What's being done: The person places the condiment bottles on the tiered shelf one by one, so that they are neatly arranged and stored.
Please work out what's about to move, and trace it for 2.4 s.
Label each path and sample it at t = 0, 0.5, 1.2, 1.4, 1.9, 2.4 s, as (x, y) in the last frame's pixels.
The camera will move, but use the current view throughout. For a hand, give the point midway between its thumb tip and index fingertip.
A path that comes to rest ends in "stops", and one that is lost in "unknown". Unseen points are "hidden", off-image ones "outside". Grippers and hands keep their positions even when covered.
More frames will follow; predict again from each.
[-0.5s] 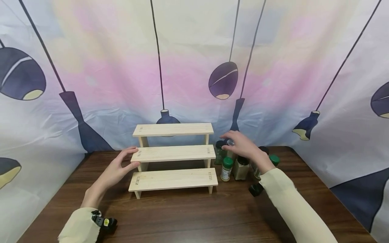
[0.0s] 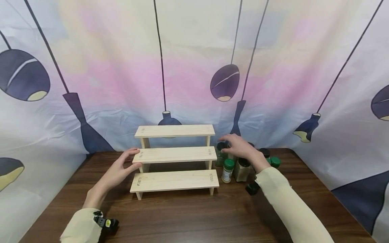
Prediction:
green herb jar with black lid: (221, 155) (221, 154) (223, 146) (223, 143) (221, 134) (221, 126)
right hand: (215, 146) (214, 147) (215, 137) (216, 134) (214, 125) (212, 117)

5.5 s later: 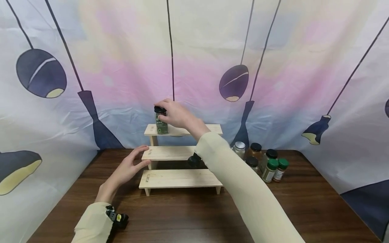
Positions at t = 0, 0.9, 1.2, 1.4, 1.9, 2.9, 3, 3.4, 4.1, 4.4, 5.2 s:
right hand: (150, 110) (167, 111) (172, 111) (178, 112) (190, 118) (218, 136) (221, 136) (230, 140) (234, 143) (233, 144) (234, 147)

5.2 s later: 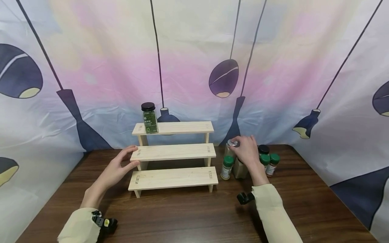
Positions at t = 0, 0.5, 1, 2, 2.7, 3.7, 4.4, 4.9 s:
pale spice jar with silver lid: (230, 150) (231, 150) (230, 146) (229, 141) (226, 135) (205, 119) (183, 114) (168, 114)
right hand: (226, 144) (226, 143) (226, 138) (226, 133) (222, 124) (200, 108) (175, 100) (160, 101)

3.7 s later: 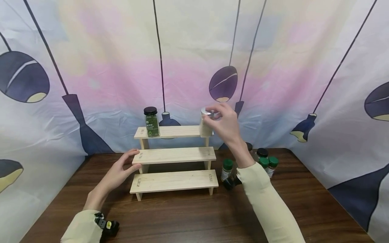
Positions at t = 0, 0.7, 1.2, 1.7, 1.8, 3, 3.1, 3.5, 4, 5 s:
pale spice jar with silver lid: (206, 123) (185, 117) (170, 118) (169, 123) stops
right hand: (200, 112) (177, 105) (162, 105) (160, 111) (160, 111) (172, 112) (175, 113) (182, 119) (192, 128) (209, 136)

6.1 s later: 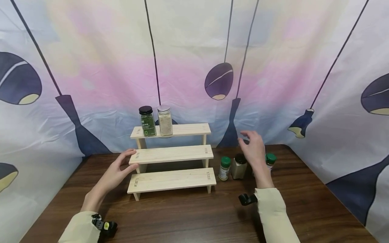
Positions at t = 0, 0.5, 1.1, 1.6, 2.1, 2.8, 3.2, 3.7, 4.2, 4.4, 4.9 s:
orange-brown spice jar with black lid: (243, 148) (243, 148) (243, 149) (243, 149) (243, 149) (244, 148) (243, 143) (240, 139) (233, 139) (230, 137) (221, 131)
right hand: (234, 136) (241, 139) (239, 141) (239, 144) (239, 145) (239, 140) (238, 135) (237, 130) (230, 129) (226, 127) (216, 121)

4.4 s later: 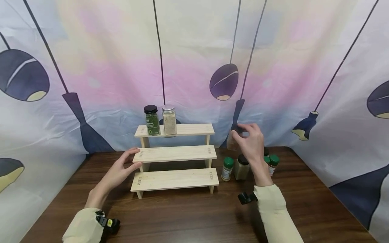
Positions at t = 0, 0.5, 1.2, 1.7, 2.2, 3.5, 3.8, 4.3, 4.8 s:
orange-brown spice jar with black lid: (234, 138) (225, 132) (207, 121) (193, 116) (186, 118) stops
right hand: (231, 128) (220, 122) (200, 110) (185, 106) (178, 108) (182, 110) (187, 111) (197, 120) (206, 128)

